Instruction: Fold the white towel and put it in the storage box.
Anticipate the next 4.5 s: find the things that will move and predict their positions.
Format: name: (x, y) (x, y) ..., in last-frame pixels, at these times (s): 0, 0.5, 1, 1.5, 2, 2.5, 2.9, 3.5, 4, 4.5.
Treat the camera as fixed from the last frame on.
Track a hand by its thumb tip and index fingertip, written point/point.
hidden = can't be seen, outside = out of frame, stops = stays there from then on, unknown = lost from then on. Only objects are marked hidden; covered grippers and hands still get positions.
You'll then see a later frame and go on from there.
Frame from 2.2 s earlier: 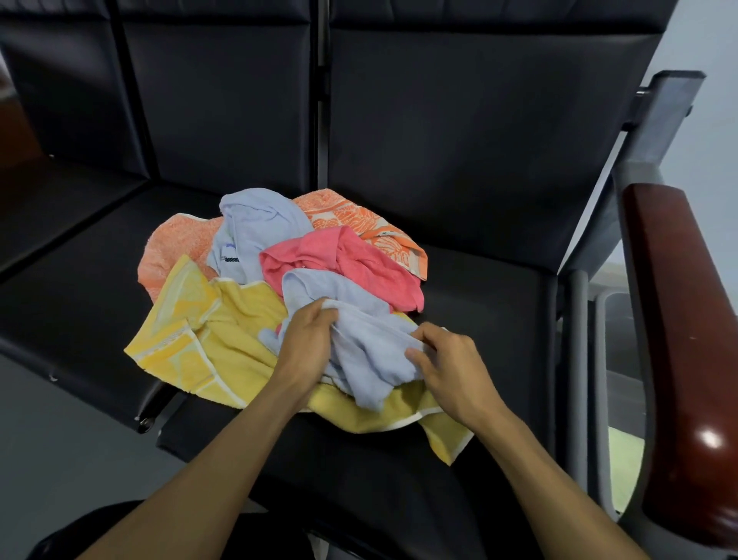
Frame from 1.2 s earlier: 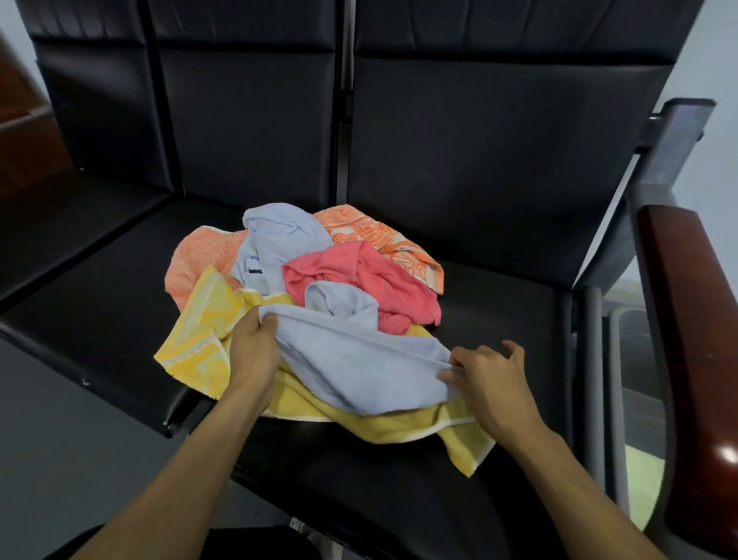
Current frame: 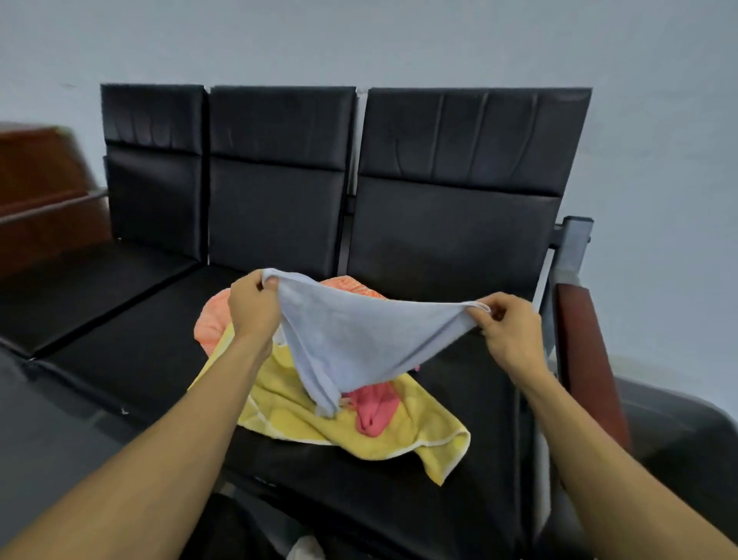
white towel: (355, 337) (386, 328) (391, 338) (407, 438) (402, 457) (399, 472) (398, 473) (401, 478) (385, 469) (379, 461)
left hand: (268, 282)/(279, 293) (238, 207)/(243, 229) (250, 251)/(258, 271) (296, 310)/(297, 327) (353, 357)/(350, 369) (393, 383)/(389, 385) (396, 379)/(395, 382) (401, 395)/(398, 391) (361, 372)/(361, 370) (359, 351)/(354, 358)
right hand: (472, 306)/(469, 307) (531, 206)/(529, 215) (557, 254)/(557, 264) (515, 313)/(516, 318) (463, 370)/(468, 390) (412, 382)/(413, 398) (404, 378)/(400, 386) (412, 396)/(405, 375) (420, 386)/(424, 389) (430, 371)/(432, 377)

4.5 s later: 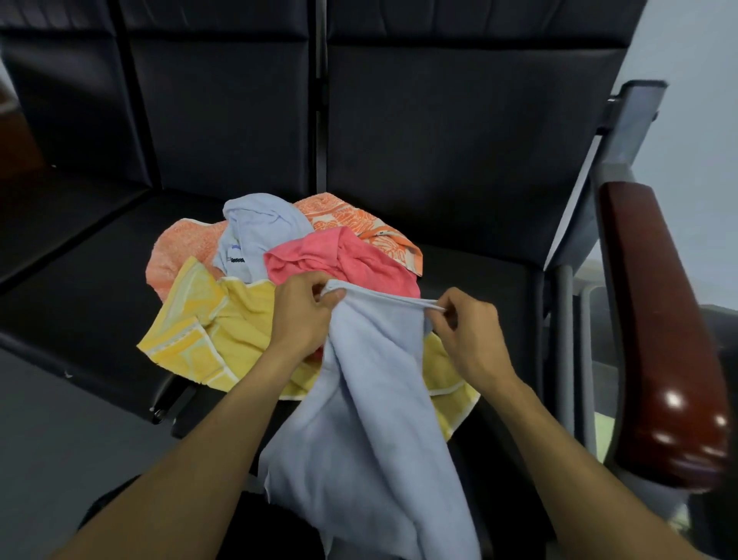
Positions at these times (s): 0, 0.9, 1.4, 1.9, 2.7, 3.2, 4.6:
white towel: (371, 427) (357, 381) (398, 445) (400, 420) (392, 443) (393, 455) (399, 433)
left hand: (339, 292)/(333, 301) (242, 118)/(251, 136) (348, 254)/(324, 285) (365, 291)/(360, 307) (358, 384)/(356, 355) (349, 423)/(374, 378) (371, 370)/(363, 358)
right hand: (434, 311)/(437, 319) (517, 101)/(518, 112) (483, 254)/(479, 254) (456, 300)/(455, 309) (436, 379)/(423, 359) (438, 426)/(431, 374) (444, 381)/(445, 376)

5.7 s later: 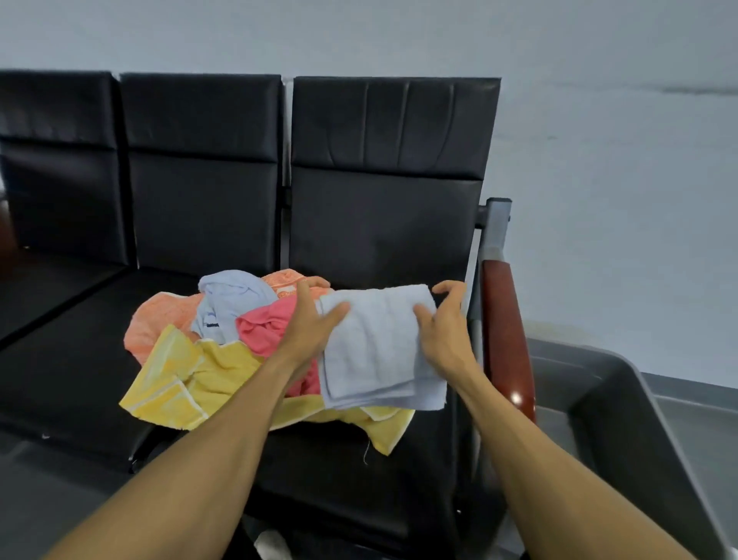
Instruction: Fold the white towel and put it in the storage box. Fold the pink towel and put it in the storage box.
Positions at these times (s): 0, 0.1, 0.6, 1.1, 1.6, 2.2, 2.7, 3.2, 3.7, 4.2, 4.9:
white towel: (381, 346) (399, 337) (554, 301) (615, 403) (548, 470) (545, 492) (529, 470) stops
pink towel: (271, 329) (271, 329) (271, 329) (271, 329) (271, 329) (271, 329) (271, 329) (271, 329) (306, 345) (304, 343) (307, 350)
left hand: (345, 306)/(329, 286) (370, 310)/(357, 265) (535, 290)/(551, 245) (595, 369)/(614, 356) (544, 441)/(541, 413) (534, 455)/(538, 424) (594, 368)/(596, 343) (384, 322)/(393, 299) (291, 384)/(298, 372) (329, 352)/(332, 357) (342, 350)/(334, 364)
right hand: (423, 303)/(432, 290) (448, 286)/(444, 284) (626, 301)/(605, 248) (695, 412)/(663, 375) (592, 474)/(588, 435) (586, 475)/(582, 454) (624, 387)/(627, 367) (421, 313)/(422, 290) (338, 386)/(324, 380) (327, 374)/(325, 374) (342, 367)/(345, 359)

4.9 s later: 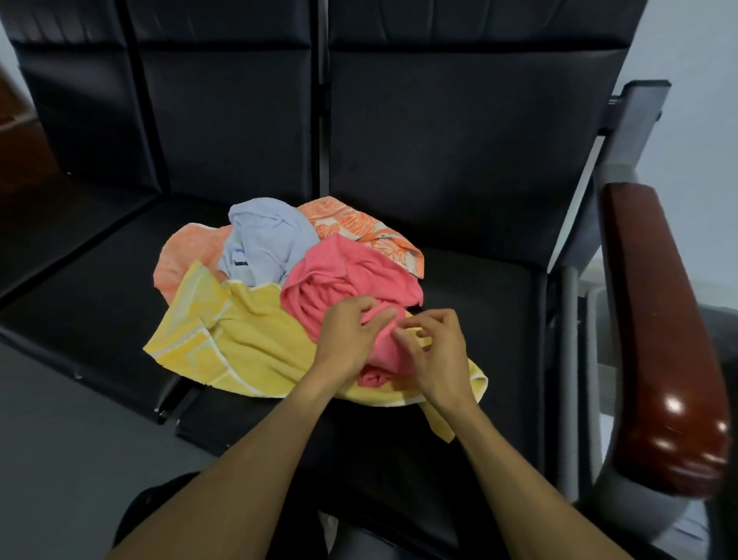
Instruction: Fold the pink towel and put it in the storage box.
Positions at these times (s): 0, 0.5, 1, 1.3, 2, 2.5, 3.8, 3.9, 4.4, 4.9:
pink towel: (352, 294) (354, 296) (352, 294) (353, 299) (363, 303) (370, 315) (400, 337) (397, 335) (393, 342) (396, 343)
left hand: (394, 308)/(382, 327) (377, 304)/(381, 314) (403, 289)/(422, 289) (398, 315)/(390, 312) (381, 312)/(365, 323) (379, 300)/(372, 304) (375, 318)/(358, 312) (387, 335)/(381, 328) (367, 300)/(357, 312) (408, 341)/(407, 334)
right hand: (393, 330)/(397, 319) (399, 323)/(399, 328) (389, 325)/(387, 319) (411, 320)/(399, 317) (393, 323)/(397, 320) (427, 302)/(431, 286) (441, 320)/(441, 316) (396, 340)/(406, 312) (433, 322)/(436, 299) (412, 332)/(425, 336)

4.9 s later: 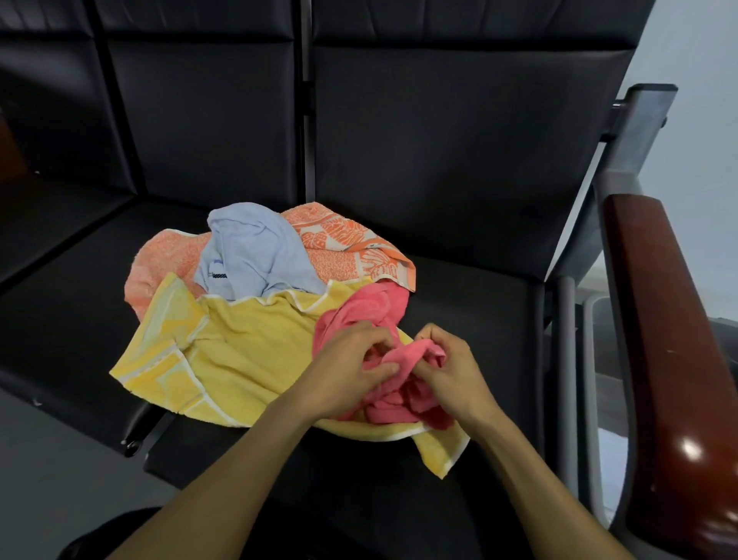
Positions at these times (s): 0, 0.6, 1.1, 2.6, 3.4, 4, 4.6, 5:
pink towel: (386, 358) (394, 358) (387, 358) (384, 356) (339, 355) (338, 354) (327, 347) (302, 312)
left hand: (399, 368)/(397, 363) (362, 345)/(367, 341) (389, 323)/(364, 345) (369, 324)/(374, 333) (241, 316)/(262, 310) (226, 312)/(245, 307) (199, 289)/(223, 292) (123, 207)/(153, 214)
right hand: (403, 358)/(417, 362) (427, 325)/(422, 333) (410, 342)/(393, 336) (394, 344)/(404, 362) (432, 362)/(432, 367) (461, 373)/(441, 366) (455, 344)/(459, 350) (480, 237)/(490, 250)

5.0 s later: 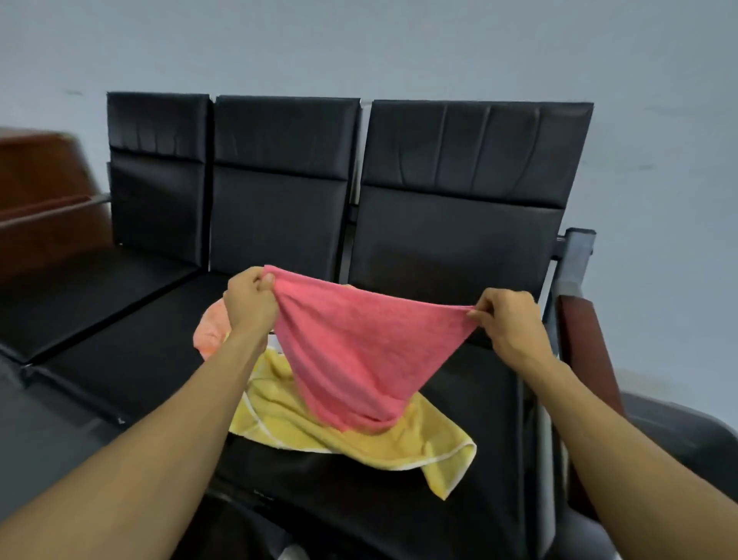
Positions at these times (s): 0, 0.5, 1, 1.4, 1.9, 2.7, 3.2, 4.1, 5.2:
pink towel: (360, 349) (378, 325) (394, 360) (382, 442) (395, 459) (396, 475) (395, 478) (389, 477) (380, 468)
left hand: (265, 277)/(278, 283) (254, 232)/(268, 238) (237, 237)/(260, 241) (301, 326)/(301, 347) (353, 364)/(354, 374) (394, 392)/(392, 394) (409, 403)/(389, 393) (370, 406)/(376, 397) (350, 372)/(353, 366)
right hand: (470, 311)/(476, 319) (518, 243)/(506, 246) (556, 252)/(545, 258) (493, 332)/(490, 337) (437, 377)/(442, 395) (399, 392)/(402, 400) (409, 396)/(394, 403) (390, 414)/(407, 416) (420, 387)/(427, 385)

